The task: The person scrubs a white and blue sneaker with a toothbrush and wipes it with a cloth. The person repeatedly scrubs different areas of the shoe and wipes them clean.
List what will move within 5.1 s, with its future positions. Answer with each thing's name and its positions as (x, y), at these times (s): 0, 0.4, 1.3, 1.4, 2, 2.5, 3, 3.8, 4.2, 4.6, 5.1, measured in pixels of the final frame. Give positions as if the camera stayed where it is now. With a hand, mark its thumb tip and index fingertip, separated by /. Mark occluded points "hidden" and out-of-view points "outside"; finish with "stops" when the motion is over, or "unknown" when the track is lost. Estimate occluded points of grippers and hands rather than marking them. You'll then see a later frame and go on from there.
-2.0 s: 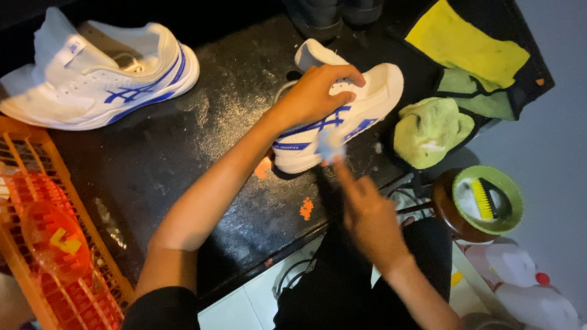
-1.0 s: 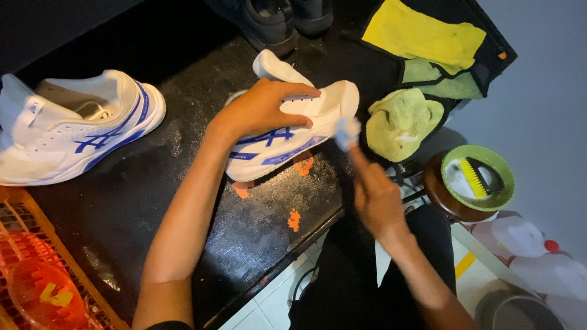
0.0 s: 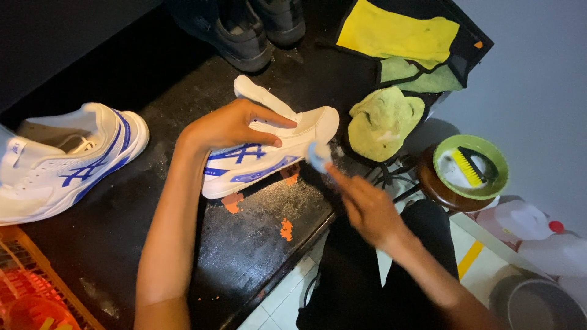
white and blue sneaker: (269, 149) (270, 150) (273, 150) (271, 150) (274, 147) (273, 148) (267, 140) (256, 142) (272, 133) stops
blue brush with white bristles: (323, 162) (344, 143) (355, 120) (349, 130) (344, 137) (387, 136) (358, 131) (330, 141) (314, 141) (307, 141) (280, 184)
stained light green cloth: (383, 123) (383, 123) (383, 123) (383, 123) (383, 123) (383, 123) (388, 122) (371, 132) (359, 134) stops
left hand: (282, 144)/(294, 123) (282, 145)/(294, 124) (283, 145)/(294, 124) (283, 147)/(296, 125) (283, 141)/(294, 118) (282, 142)/(293, 119) (276, 130)/(284, 107) (266, 126)/(272, 104) (283, 115)/(283, 93) stops
right hand: (345, 196)/(329, 169) (365, 168)/(349, 143) (371, 141)/(355, 117) (371, 145)/(354, 121) (365, 165)/(346, 135) (386, 159)/(388, 131) (339, 152)/(347, 146) (317, 163)/(317, 150) (330, 172)/(319, 148) (331, 175)/(311, 150) (313, 217)/(287, 193)

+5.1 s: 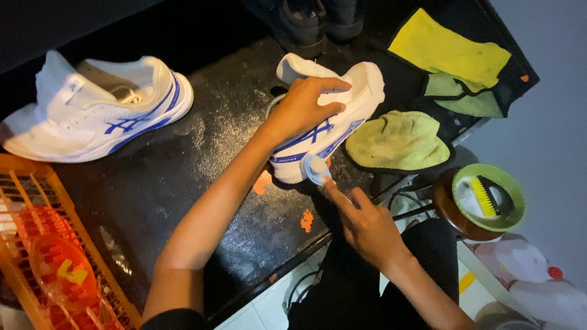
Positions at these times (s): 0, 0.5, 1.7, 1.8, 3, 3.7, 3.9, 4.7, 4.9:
blue brush with white bristles: (319, 175) (353, 148) (383, 119) (380, 118) (353, 139) (334, 164) (336, 163) (353, 153) (313, 196)
right hand: (346, 214)/(326, 185) (374, 194)/(355, 156) (392, 160)/(385, 129) (387, 158)/(380, 130) (374, 178)/(358, 147) (349, 201)/(337, 174) (358, 199)/(341, 171) (359, 189)/(357, 160) (336, 231)/(322, 202)

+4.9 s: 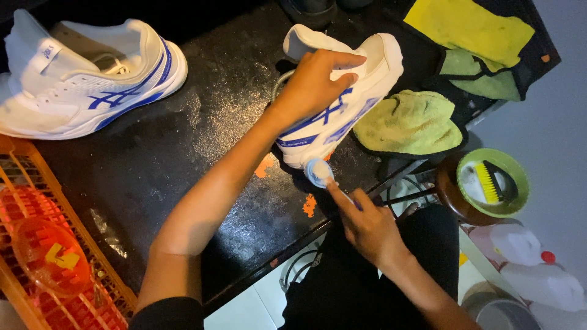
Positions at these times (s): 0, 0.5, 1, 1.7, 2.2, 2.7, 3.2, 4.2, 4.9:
white and blue sneaker: (338, 101) (341, 99) (347, 98) (345, 100) (343, 100) (337, 100) (348, 96) (347, 101) (355, 99)
blue brush with white bristles: (322, 177) (357, 137) (397, 99) (330, 161) (339, 147) (361, 134) (380, 118) (353, 140) (368, 133)
left hand: (353, 77)/(363, 60) (356, 74)/(366, 61) (362, 71)/(373, 54) (362, 74)/(373, 59) (359, 76)/(371, 60) (356, 74)/(366, 58) (366, 72)/(377, 56) (362, 83)/(372, 67) (324, 143)/(360, 91)
right hand: (345, 213)/(331, 183) (378, 182)/(363, 143) (406, 143)/(399, 112) (353, 197)/(335, 177) (359, 188)/(344, 156) (379, 175)/(368, 143) (396, 159)/(383, 128) (365, 189)/(360, 147) (375, 173)/(373, 140)

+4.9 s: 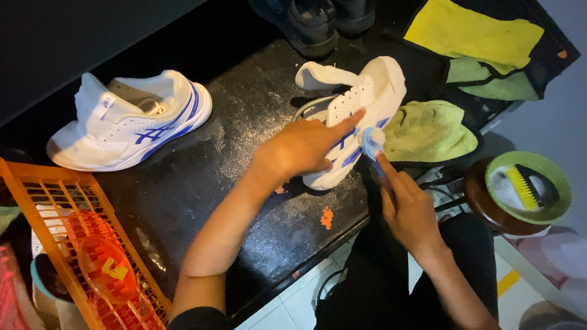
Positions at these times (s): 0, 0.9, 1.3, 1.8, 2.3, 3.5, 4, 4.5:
white and blue sneaker: (353, 121) (360, 119) (357, 121) (352, 110) (366, 107) (365, 104) (361, 103) (363, 95)
blue brush with white bristles: (373, 149) (380, 156) (380, 154) (384, 147) (361, 174) (381, 149) (362, 169) (357, 148)
left hand: (328, 163)/(358, 113) (320, 173)/(369, 133) (332, 167)/(365, 148) (370, 99)/(365, 101) (378, 85)/(369, 110) (370, 75)/(363, 105) (360, 70)/(356, 101) (341, 43)/(340, 78)
right hand: (384, 188)/(378, 156) (379, 180)/(380, 156) (380, 180)/(382, 156) (382, 187)/(386, 151) (367, 222)/(367, 186) (378, 189)/(382, 157) (368, 203)/(369, 193) (376, 176)/(374, 149)

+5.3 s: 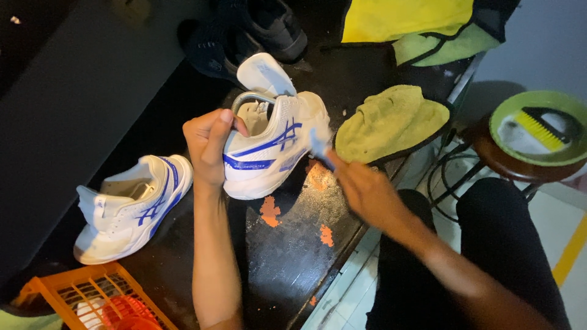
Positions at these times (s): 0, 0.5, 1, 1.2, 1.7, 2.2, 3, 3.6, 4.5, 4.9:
white and blue sneaker: (272, 140) (272, 139) (237, 165) (232, 173) (225, 167) (220, 171) (223, 168) (221, 170) (232, 166) (239, 168)
blue brush with white bristles: (321, 148) (338, 133) (290, 200) (308, 179) (296, 196) (298, 183) (311, 181) (304, 183) (311, 177) (307, 183)
left hand: (231, 113)/(248, 137) (232, 111)/(249, 135) (212, 135)/(238, 156) (219, 149)/(241, 165) (218, 138)/(236, 160) (214, 141)/(226, 168) (199, 138)/(229, 153) (190, 140)/(222, 152) (226, 137)/(243, 158) (248, 141)/(253, 165)
right hand: (339, 177)/(328, 153) (344, 156)/(338, 131) (311, 234)/(293, 208) (327, 217)/(311, 187) (326, 240)/(299, 207) (321, 227)/(300, 195) (320, 220)/(311, 193) (317, 223)/(304, 194) (322, 214)/(313, 181) (319, 214)/(309, 184)

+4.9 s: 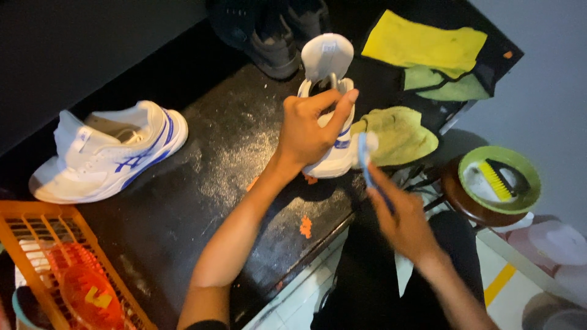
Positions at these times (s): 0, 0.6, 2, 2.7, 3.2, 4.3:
white and blue sneaker: (327, 121) (328, 122) (322, 104) (317, 104) (314, 104) (321, 109)
blue brush with white bristles: (366, 159) (350, 159) (432, 117) (505, 89) (391, 92) (431, 181)
stained light green cloth: (397, 136) (397, 136) (401, 136) (407, 126) (359, 119) (356, 159)
left hand: (352, 94)/(341, 122) (343, 82)/(335, 115) (288, 48)/(296, 87) (286, 46)/(296, 85) (300, 45)/(310, 85) (321, 52)/(330, 92)
right hand: (371, 191)/(366, 161) (357, 189)/(352, 162) (415, 145)/(430, 135) (455, 116)/(456, 116) (380, 119)/(376, 102) (385, 167)/(371, 163)

